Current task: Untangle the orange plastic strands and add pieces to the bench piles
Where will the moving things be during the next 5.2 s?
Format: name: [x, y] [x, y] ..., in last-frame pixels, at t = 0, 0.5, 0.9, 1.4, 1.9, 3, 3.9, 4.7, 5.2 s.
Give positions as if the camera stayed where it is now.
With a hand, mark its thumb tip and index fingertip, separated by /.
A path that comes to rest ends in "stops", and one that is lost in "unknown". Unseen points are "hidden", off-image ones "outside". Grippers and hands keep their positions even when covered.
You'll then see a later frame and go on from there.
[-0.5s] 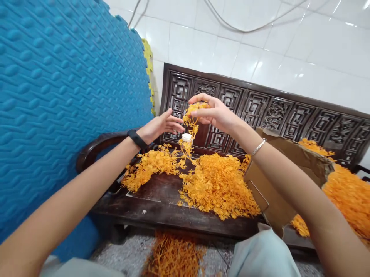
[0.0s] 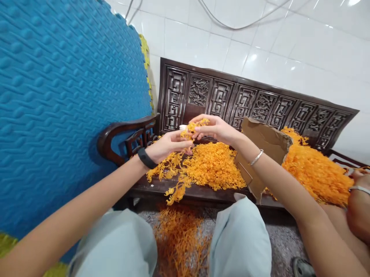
orange plastic branching strand: [182, 162] [179, 190] [182, 196] [196, 195] [192, 193] [200, 185] [198, 174] [193, 179] [196, 186]
left hand: [193, 143]/[194, 138] [207, 152]/[201, 161] [213, 167]/[207, 173] [214, 179]/[206, 187] [212, 202]/[211, 209] [221, 190]/[220, 198] [206, 161]/[203, 163] [206, 163]/[205, 165] [210, 176]/[209, 184]
right hand: [196, 131]/[191, 125] [210, 149]/[210, 151] [223, 158]/[225, 161] [239, 132]/[239, 131] [225, 131]/[225, 129] [215, 143]/[213, 141] [212, 154]/[205, 153] [208, 155]/[209, 157] [230, 134]/[229, 134]

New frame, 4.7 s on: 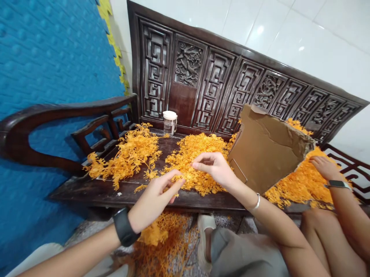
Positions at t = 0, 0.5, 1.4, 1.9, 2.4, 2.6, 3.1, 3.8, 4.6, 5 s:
orange plastic branching strand: [161, 212] [168, 218] [171, 213] [171, 216] [171, 213] [170, 215] [170, 213] [167, 212] [170, 207] [161, 213]
left hand: [186, 180]/[186, 180] [192, 199]/[190, 209] [193, 197]/[193, 203] [193, 194]/[194, 199] [193, 195]/[194, 200] [192, 195]/[194, 200] [192, 194]/[194, 198] [193, 191]/[191, 197] [191, 182]/[189, 185] [192, 177]/[186, 182]
right hand: [190, 166]/[192, 168] [226, 129]/[225, 128] [228, 125]/[226, 124] [229, 127]/[230, 126] [224, 129]/[224, 131] [224, 128]/[224, 132] [221, 134]/[220, 133] [221, 134]/[219, 131] [199, 176]/[190, 169] [188, 166]/[191, 169]

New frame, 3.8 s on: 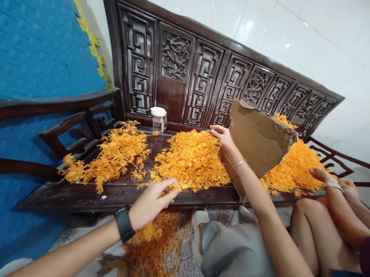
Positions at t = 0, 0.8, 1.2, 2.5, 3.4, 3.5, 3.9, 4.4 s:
orange plastic branching strand: [154, 214] [156, 209] [145, 217] [137, 223] [133, 224] [133, 224] [130, 226] [125, 230]
left hand: [182, 190]/[180, 196] [179, 181]/[177, 184] [179, 175]/[174, 181] [170, 188]/[168, 196] [166, 188]/[166, 193] [166, 188]/[166, 194] [165, 187]/[164, 194] [164, 185]/[162, 194]
right hand: [211, 131]/[209, 127] [187, 175]/[177, 168] [175, 164]/[178, 167] [198, 126]/[200, 128] [203, 127]/[204, 128] [204, 127]/[204, 129] [203, 126]/[203, 128] [199, 122]/[198, 124]

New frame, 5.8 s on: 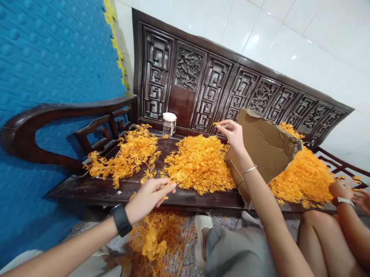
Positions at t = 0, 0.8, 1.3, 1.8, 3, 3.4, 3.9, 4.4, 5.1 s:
orange plastic branching strand: [153, 222] [157, 211] [155, 216] [154, 213] [156, 205] [152, 231] [156, 209] stops
left hand: [180, 185]/[174, 196] [182, 182]/[178, 192] [183, 181]/[179, 192] [183, 180]/[179, 190] [181, 169]/[177, 181] [183, 179]/[176, 196] [184, 174]/[178, 188] [185, 175]/[179, 189] [187, 176]/[180, 189]
right hand: [218, 126]/[218, 126] [211, 130]/[211, 132] [210, 134]/[210, 135] [211, 133]/[212, 129] [188, 161]/[188, 163] [226, 127]/[225, 127] [223, 130]/[221, 129] [219, 133]/[220, 131] [217, 137]/[218, 135]

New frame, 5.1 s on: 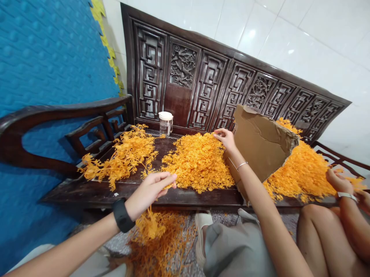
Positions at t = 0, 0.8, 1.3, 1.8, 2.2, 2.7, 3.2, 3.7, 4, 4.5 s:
orange plastic branching strand: [152, 212] [152, 214] [152, 213] [154, 211] [159, 207] [155, 205] [153, 217] [142, 197] [152, 205] [148, 206]
left hand: [182, 176]/[175, 189] [180, 174]/[175, 188] [180, 173]/[174, 188] [181, 174]/[177, 183] [176, 171]/[179, 175] [177, 173]/[179, 171] [178, 180]/[179, 184] [168, 176]/[166, 183] [172, 175]/[168, 182] [169, 174]/[166, 181]
right hand: [213, 135]/[214, 133] [214, 130]/[214, 130] [216, 129]/[216, 129] [208, 135]/[205, 136] [181, 170]/[178, 153] [175, 175]/[177, 176] [195, 172]/[199, 176] [219, 146]/[222, 147] [218, 141]/[222, 141] [219, 135]/[218, 136]

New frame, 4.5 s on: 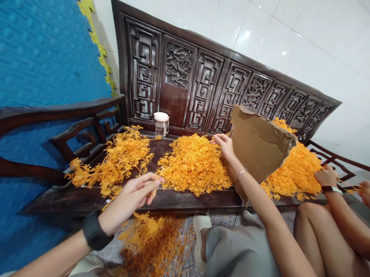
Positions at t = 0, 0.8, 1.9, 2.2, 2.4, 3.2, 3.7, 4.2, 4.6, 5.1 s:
orange plastic branching strand: [142, 215] [145, 214] [140, 212] [150, 211] [147, 211] [167, 210] [151, 214] [134, 218] [154, 208] [152, 207]
left hand: [164, 180]/[162, 186] [165, 179]/[163, 184] [163, 173]/[170, 176] [166, 174]/[174, 170] [162, 170]/[174, 166] [181, 189]/[172, 198] unknown
right hand: [216, 136]/[215, 137] [212, 141]/[212, 139] [178, 169]/[182, 169] [158, 209]/[172, 198] [153, 215]/[169, 203] [181, 202]/[185, 203] [204, 199]/[209, 205] [213, 146]/[216, 148] [211, 142]/[210, 138] [206, 145]/[207, 142]

